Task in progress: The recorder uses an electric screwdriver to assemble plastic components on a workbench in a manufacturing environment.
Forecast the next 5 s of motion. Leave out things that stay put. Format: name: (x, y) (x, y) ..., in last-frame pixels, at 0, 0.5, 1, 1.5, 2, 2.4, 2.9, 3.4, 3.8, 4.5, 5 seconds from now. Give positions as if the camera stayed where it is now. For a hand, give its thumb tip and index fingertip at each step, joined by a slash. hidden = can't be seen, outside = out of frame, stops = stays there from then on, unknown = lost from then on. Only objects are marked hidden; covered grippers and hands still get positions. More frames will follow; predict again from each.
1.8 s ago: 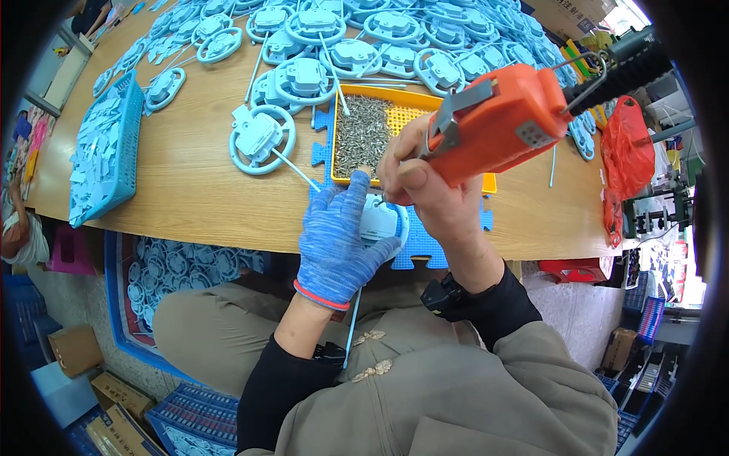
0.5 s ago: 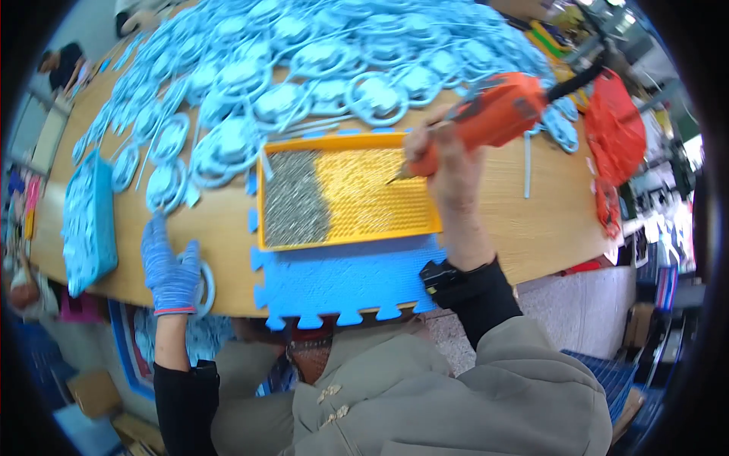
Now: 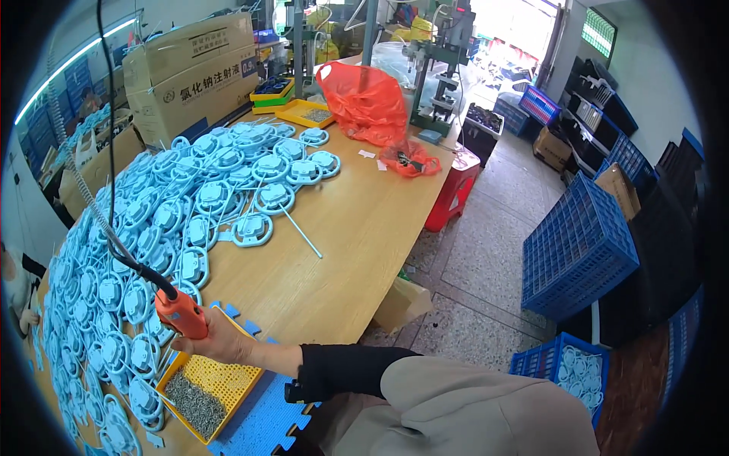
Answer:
orange electric screwdriver: (182, 316) (166, 329) (160, 438) outside outside (169, 418) (187, 382) (188, 383) (243, 366) (237, 351) (255, 357)
light blue toy steering wheel: outside (230, 454) outside outside outside outside hidden hidden hidden hidden hidden
left hand: outside/(135, 447) outside/(241, 451) (241, 425)/(218, 418) (254, 429)/(238, 425) (270, 443)/(219, 437) (262, 435)/(216, 424) outside outside outside outside outside
right hand: (173, 348)/(168, 321) (171, 323)/(174, 312) (185, 365)/(175, 362) (200, 420)/(183, 411) (203, 455)/(196, 433) (191, 447)/(190, 430) (191, 421)/(179, 397) (192, 425)/(188, 410) (245, 385)/(244, 379) (234, 323)/(228, 308) (203, 326)/(198, 312)

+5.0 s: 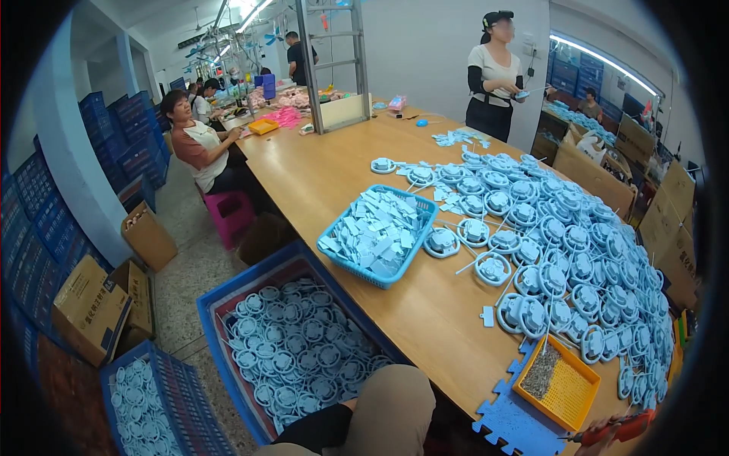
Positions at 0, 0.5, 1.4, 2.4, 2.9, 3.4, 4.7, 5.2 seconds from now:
orange electric screwdriver: (615, 430) (619, 430) hidden hidden (642, 395) stops
left hand: (300, 379)/(307, 381) (275, 390)/(281, 390) (434, 328)/(436, 311) (567, 340)/(587, 324) (471, 314)/(477, 293) (463, 325)/(485, 298) (502, 273)/(488, 250) (482, 282)/(480, 262)
right hand: (607, 382)/(608, 373) (615, 396)/(617, 385) (624, 420)/(629, 406) unknown

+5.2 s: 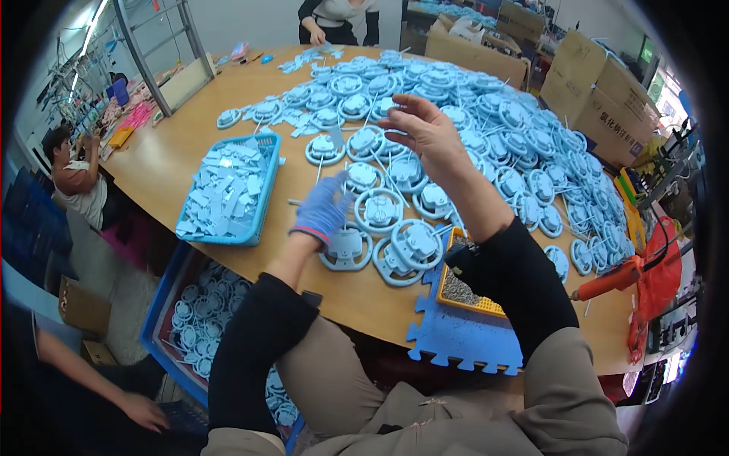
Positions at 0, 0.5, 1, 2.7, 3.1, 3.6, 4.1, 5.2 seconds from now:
orange electric screwdriver: (609, 280) (609, 280) (609, 280) (607, 289) (631, 286) (601, 262) (598, 262) (577, 309)
light blue toy steering wheel: (417, 243) (417, 243) (417, 243) (417, 243) (417, 243) (417, 243) (425, 238) (408, 304)
left hand: (353, 197)/(344, 176) (316, 238)/(323, 216) (335, 225)/(334, 219) (356, 210)/(353, 197) (433, 346)/(436, 337) (446, 319)/(454, 290) (402, 243)/(422, 221) (484, 351)/(488, 306)
right hand: (397, 111)/(393, 101) (349, 260)/(334, 241) (361, 265)/(350, 247) (587, 292)/(589, 277) (608, 280)/(608, 267) (586, 254)/(578, 246) (589, 258)/(579, 249) (598, 322)/(562, 294)

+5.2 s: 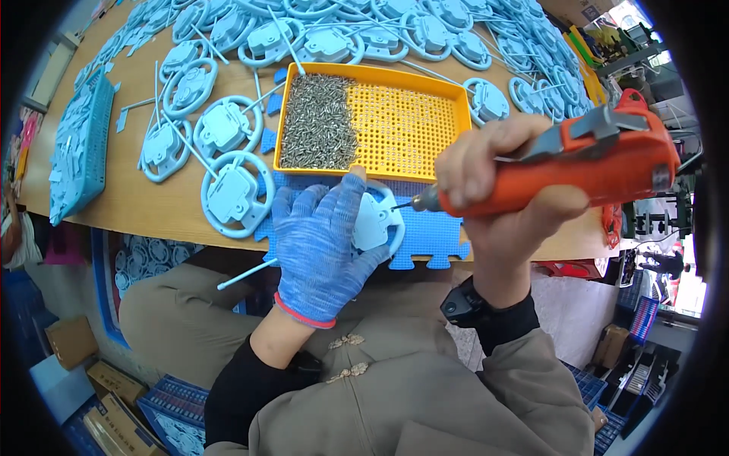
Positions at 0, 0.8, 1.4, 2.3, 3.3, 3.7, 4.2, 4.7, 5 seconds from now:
orange electric screwdriver: (558, 165) (536, 160) (555, 84) (554, 83) (549, 212) (503, 215) (494, 207) (565, 117) (558, 99)
light blue toy steering wheel: (237, 194) (237, 194) (237, 194) (349, 223) (339, 235) (342, 237) (338, 234) hidden hidden
left hand: (382, 242)/(360, 169) (383, 242)/(374, 173) (196, 277)/(181, 210) (358, 255)/(374, 201) (363, 249)/(364, 207) (359, 256)/(353, 196) (363, 258)/(369, 201) (188, 223)/(183, 157) (228, 146)/(230, 94)
right hand: (604, 212)/(497, 131) (516, 197)/(458, 150) (548, 73)/(523, 64) (551, 70)/(527, 63) (611, 290)/(486, 181) (515, 291)/(424, 189) (467, 283)/(402, 191) (570, 118)/(527, 91) (557, 93)/(522, 75)

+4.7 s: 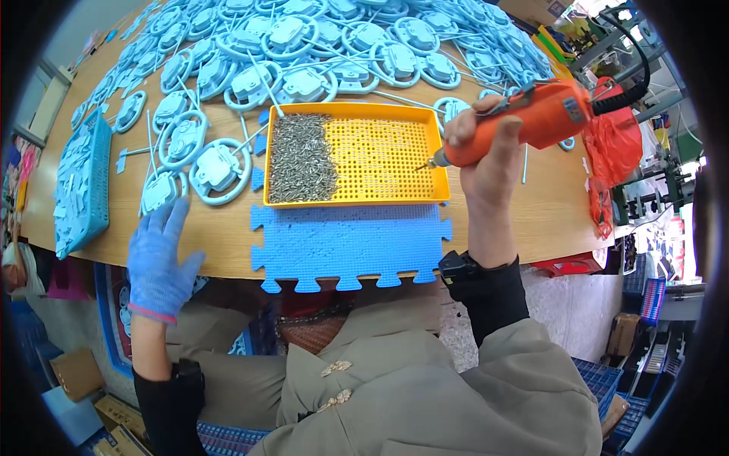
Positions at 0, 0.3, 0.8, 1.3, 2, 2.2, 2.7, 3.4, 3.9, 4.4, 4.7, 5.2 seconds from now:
orange electric screwdriver: (518, 122) (512, 106) (503, 99) (557, 192) (385, 208) (376, 206) (519, 114) (500, 94) (540, 115) (430, 202) (403, 186) (398, 188)
light blue toy steering wheel: (220, 171) (224, 172) (208, 238) (336, 254) (340, 254) (332, 256) (166, 299) hidden hidden hidden hidden hidden
light blue toy steering wheel: (182, 138) (182, 138) (182, 138) (182, 138) (182, 138) (182, 138) (182, 138) (182, 132) (322, 264) stops
left hand: (190, 256)/(182, 196) (222, 185)/(220, 137) (205, 247)/(174, 189) (336, 277)/(316, 212) (357, 265)/(331, 201) (352, 266)/(328, 206) (172, 304)/(151, 248) (163, 151)/(170, 125) (297, 239)/(302, 215) (295, 229)/(296, 214) (296, 226)/(298, 211) (299, 230)/(301, 218)
right hand: (520, 122)/(482, 104) (508, 101)/(478, 89) (491, 92)/(468, 86) (635, 236)/(540, 161) (333, 274)/(319, 204) (306, 281)/(310, 215) (541, 123)/(482, 95) (496, 90)/(468, 83) (577, 135)/(508, 86) (439, 265)/(365, 183) (409, 242)/(351, 172) (382, 245)/(341, 198)

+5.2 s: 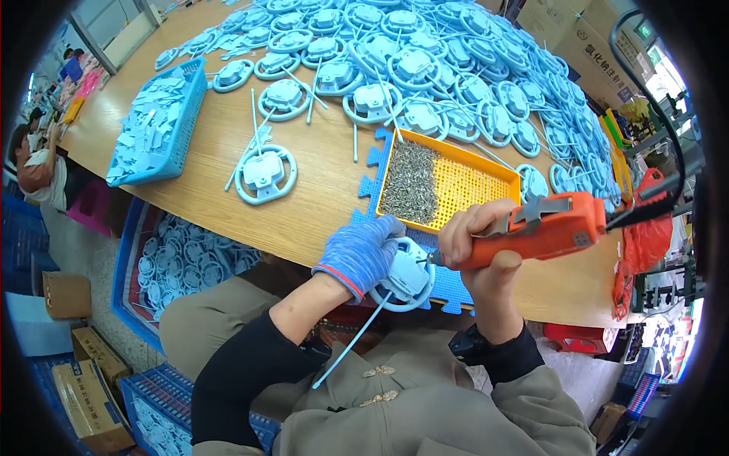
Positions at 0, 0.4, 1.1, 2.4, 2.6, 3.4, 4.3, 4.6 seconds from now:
orange electric screwdriver: (530, 231) (589, 204) (569, 190) (505, 257) (505, 252) (571, 201) (566, 189) (564, 186)
light blue toy steering wheel: (401, 274) (124, 222) hidden hidden hidden hidden hidden hidden
light blue toy steering wheel: (265, 173) (265, 173) (271, 170) (390, 257) (390, 253) hidden hidden hidden
light blue toy steering wheel: (285, 98) (285, 98) (285, 98) (285, 98) (285, 98) (288, 98) (414, 266) (424, 264)
left hand: (391, 241)/(395, 231) (112, 199)/(112, 183) (258, 200)/(279, 150) (399, 273)/(385, 221) (409, 270)/(402, 218) (270, 118)/(264, 83) (369, 279)/(400, 260) (401, 286)/(421, 244)
right hand: (522, 264)/(476, 226) (590, 207)/(563, 181) (563, 194)/(535, 173) (464, 301)/(437, 243) (455, 294)/(435, 236) (585, 221)/(541, 184) (563, 195)/(535, 170) (556, 190)/(531, 169)

